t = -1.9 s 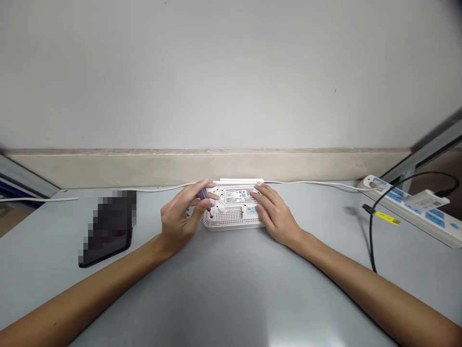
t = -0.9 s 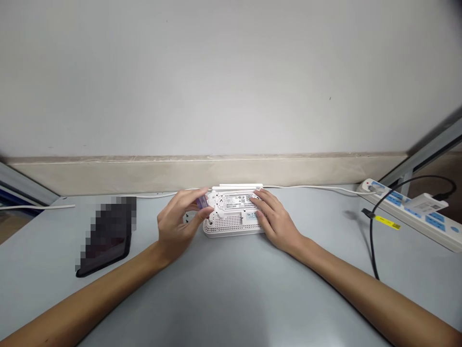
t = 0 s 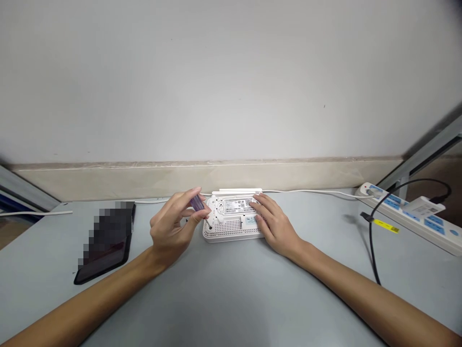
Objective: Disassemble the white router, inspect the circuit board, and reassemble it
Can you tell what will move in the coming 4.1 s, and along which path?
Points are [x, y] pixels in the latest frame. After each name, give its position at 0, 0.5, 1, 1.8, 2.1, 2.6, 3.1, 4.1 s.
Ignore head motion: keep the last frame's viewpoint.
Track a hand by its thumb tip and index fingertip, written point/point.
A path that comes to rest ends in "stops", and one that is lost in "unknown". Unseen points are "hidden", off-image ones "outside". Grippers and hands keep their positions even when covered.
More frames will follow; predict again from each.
purple-handled screwdriver: [199, 205] [193, 201] [218, 195] [195, 177] [198, 178] [200, 180] [200, 179] [207, 182]
screwdriver shaft with red collar: [207, 222] [208, 220] [235, 218] [212, 193] stops
small black screw: hidden [215, 228] [243, 230] hidden hidden hidden hidden hidden
left hand: [205, 212]/[198, 191] [203, 204]/[189, 180] [226, 196]/[213, 175] [206, 178]/[189, 158] [210, 181]/[196, 162] [212, 184]/[201, 165] [212, 183]/[203, 165] [214, 186]/[213, 175]
right hand: [259, 218]/[249, 204] [258, 219]/[249, 206] [240, 241]/[236, 236] [273, 201]/[279, 212] [284, 212]/[281, 218] [285, 213]/[283, 217] [263, 218]/[254, 211] [262, 219]/[253, 209]

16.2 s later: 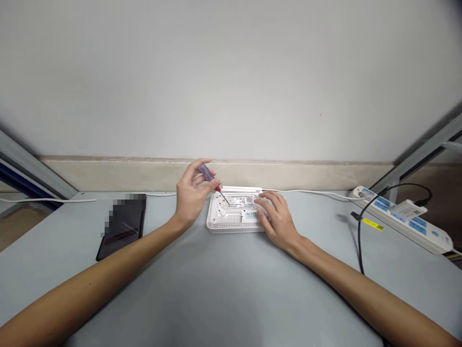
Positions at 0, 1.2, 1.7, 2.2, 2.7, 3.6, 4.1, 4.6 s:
purple-handled screwdriver: [209, 177] [242, 201] stops
screwdriver shaft with red collar: [222, 195] [258, 197] [269, 190] [263, 195] [261, 203] stops
left hand: [221, 181]/[212, 162] [255, 200]/[255, 207] [253, 201]/[251, 209] [253, 200]/[250, 209] [253, 203]/[249, 211] stops
right hand: [262, 212]/[254, 203] [265, 198]/[261, 196] [284, 180]/[278, 186] [267, 194]/[263, 203] [262, 204]/[264, 215] [265, 202]/[260, 201] stops

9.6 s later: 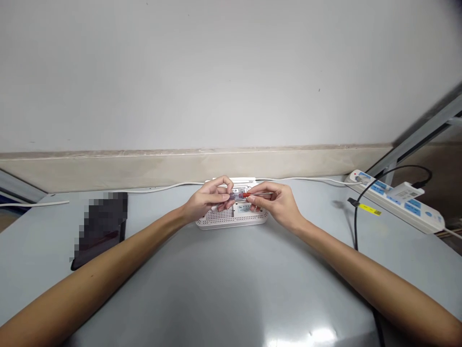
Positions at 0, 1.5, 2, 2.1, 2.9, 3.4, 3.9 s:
purple-handled screwdriver: [235, 196] [247, 198] [294, 186] [294, 185] hidden hidden hidden
screwdriver shaft with red collar: [251, 194] [266, 180] [279, 170] [280, 171] [262, 194] [271, 201] hidden
left hand: [231, 197]/[227, 193] [243, 217]/[233, 197] [235, 172]/[230, 183] [244, 176]/[241, 184] [251, 226]/[256, 192] [255, 225]/[255, 192] [257, 224]/[254, 192]
right hand: [249, 199]/[248, 196] [260, 182]/[254, 189] [279, 173]/[288, 177] [280, 171]/[286, 177] [272, 194]/[272, 207] [279, 203]/[284, 211] [283, 205]/[290, 213]

